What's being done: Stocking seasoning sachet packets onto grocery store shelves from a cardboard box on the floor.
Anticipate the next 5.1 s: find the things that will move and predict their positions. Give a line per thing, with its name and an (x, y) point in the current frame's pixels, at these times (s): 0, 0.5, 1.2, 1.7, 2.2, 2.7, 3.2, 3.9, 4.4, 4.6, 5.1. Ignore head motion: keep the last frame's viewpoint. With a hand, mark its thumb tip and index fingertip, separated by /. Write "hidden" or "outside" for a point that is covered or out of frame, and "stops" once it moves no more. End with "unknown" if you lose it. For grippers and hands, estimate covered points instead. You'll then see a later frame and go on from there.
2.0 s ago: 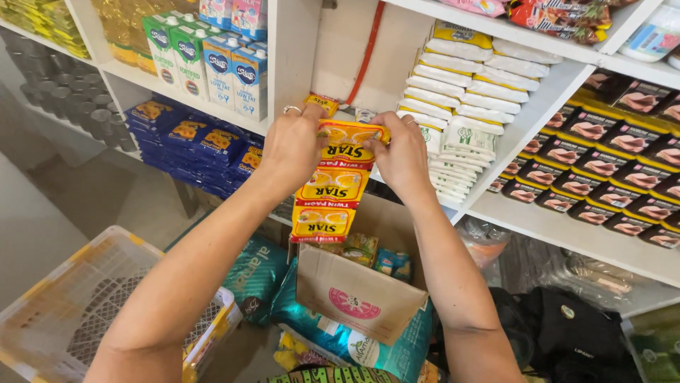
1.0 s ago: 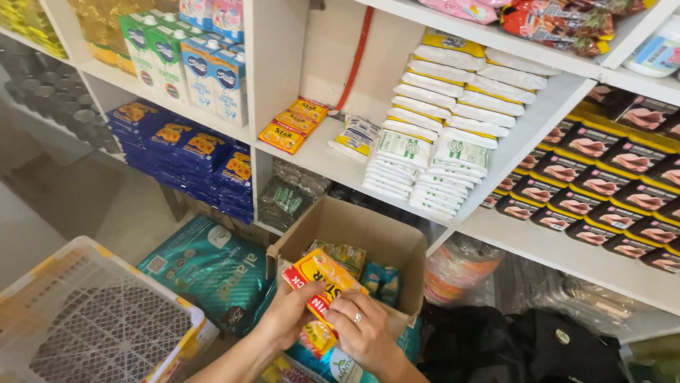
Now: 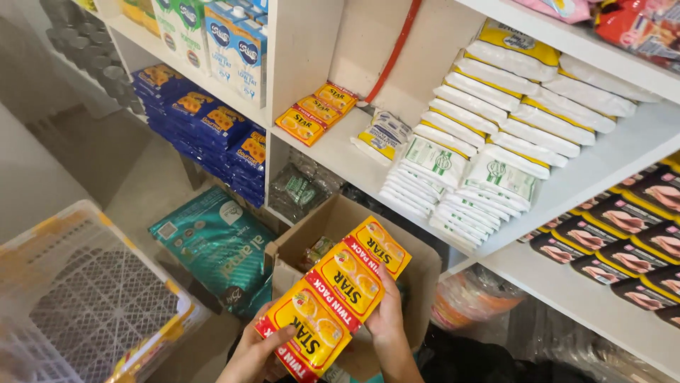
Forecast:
yellow Star twin-pack sachet strip: (340, 289) (330, 220) (352, 135) (352, 133) (349, 132) (351, 136) stops
left hand: (294, 330)/(294, 305) (283, 259)/(282, 241) (321, 163)/(315, 144) (325, 150)/(317, 133) (324, 150)/(315, 135) (325, 153)/(319, 136) (326, 155)/(319, 136) (321, 152)/(319, 142) stops
right hand: (384, 265)/(367, 255) (355, 201)/(355, 191) (372, 125)/(373, 120) (367, 127)/(374, 121) (363, 130)/(389, 129) (366, 134)/(392, 129) (368, 135)/(394, 124) (363, 132)/(385, 126) (357, 130)/(383, 125) stops

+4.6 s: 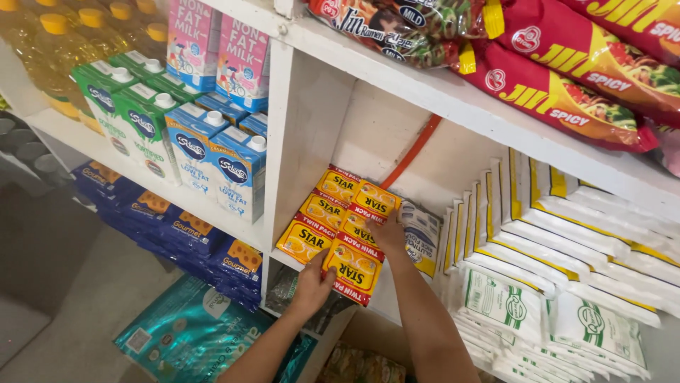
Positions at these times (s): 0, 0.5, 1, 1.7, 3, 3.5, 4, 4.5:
yellow Star twin-pack sachet strip: (361, 236) (361, 236) (360, 236) (359, 237) (360, 240) (365, 243) (374, 252) (371, 244)
left hand: (333, 267)/(325, 250) (332, 268)/(326, 250) (331, 267)/(325, 249) (331, 269)/(325, 251) (332, 268)/(326, 251) (334, 274)/(329, 253) (338, 272)/(331, 250) (333, 291)/(342, 273)
right hand: (367, 220)/(395, 210) (366, 221)/(394, 210) (365, 220)/(392, 208) (365, 221)/(394, 210) (368, 222)/(396, 213) (383, 201)/(387, 200) (366, 213)/(372, 196) (355, 209)/(375, 189)

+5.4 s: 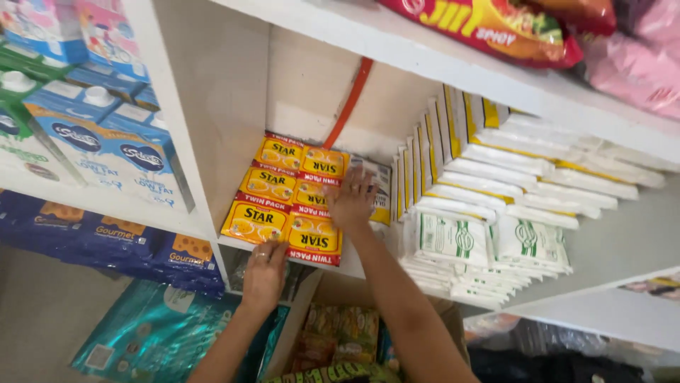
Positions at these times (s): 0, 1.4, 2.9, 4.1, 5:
pink Star twin-pack sachet strip: hidden hidden (323, 374) (306, 360) (353, 381)
left hand: (281, 257)/(283, 240) (267, 250)/(272, 235) outside/(296, 379) outside (307, 377)/(305, 347)
right hand: (324, 190)/(351, 173) (306, 255)/(303, 232) (343, 379)/(340, 363) outside (361, 353)/(354, 342)

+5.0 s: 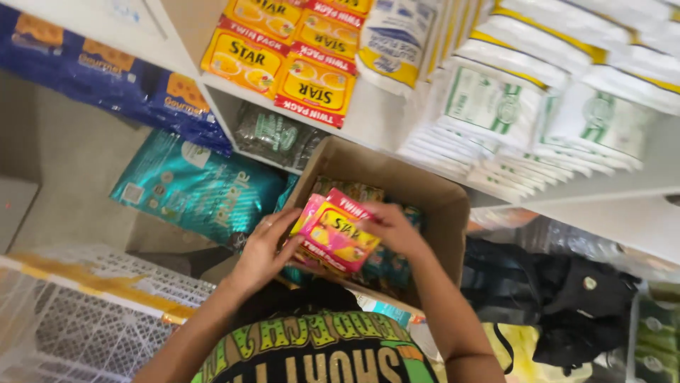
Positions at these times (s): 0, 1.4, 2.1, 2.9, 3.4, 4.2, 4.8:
pink Star twin-pack sachet strip: (336, 232) (395, 260) (412, 256) (608, 307) outside outside (509, 360)
left hand: (300, 238)/(299, 211) (385, 227)/(386, 199) (394, 232)/(378, 163) (510, 153)/(509, 149) (163, 362)/(163, 353) (413, 333)/(426, 312) (648, 92)/(532, 107)
right hand: (357, 226)/(352, 216) (419, 212)/(414, 197) (433, 214)/(424, 201) (414, 253)/(386, 265) (402, 222)/(379, 208) (501, 302)/(486, 299) outside

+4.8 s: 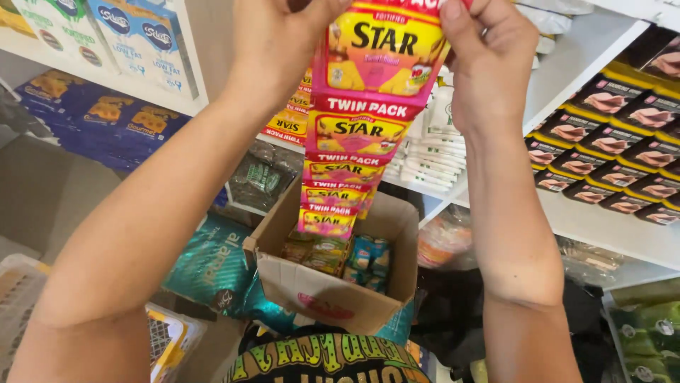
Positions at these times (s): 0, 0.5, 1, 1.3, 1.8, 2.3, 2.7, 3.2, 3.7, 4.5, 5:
pink Star twin-pack sachet strip: (356, 138) (369, 111) (365, 135) (344, 183) (320, 181) (338, 225) (331, 194) (311, 183) (281, 143) (266, 92) (263, 92)
left hand: (345, 4)/(328, 20) outside (323, 203)/(322, 184) (300, 208)/(305, 181) (277, 88)/(294, 121) (300, 179)/(299, 195) (279, 245)/(267, 226) (273, 231)/(266, 221) (254, 199)/(239, 185) (254, 129)/(243, 112) (250, 123)/(236, 106)
right hand: (448, 11)/(438, 11) outside unknown

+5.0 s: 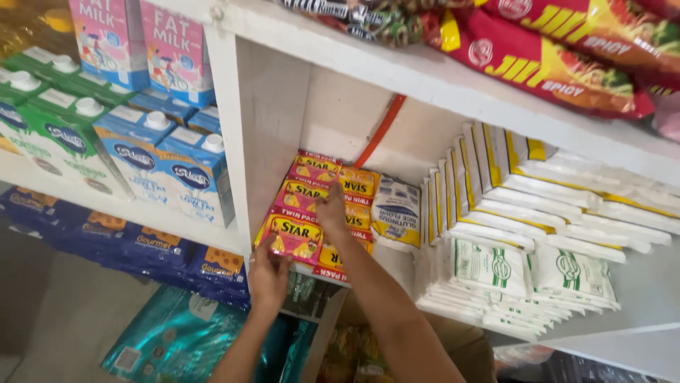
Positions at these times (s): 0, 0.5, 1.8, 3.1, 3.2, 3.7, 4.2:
left hand: (289, 258)/(271, 237) (299, 307)/(284, 280) outside outside outside outside (537, 354)/(529, 323)
right hand: (320, 196)/(337, 182) (385, 285)/(392, 261) outside outside outside outside/(669, 376) outside

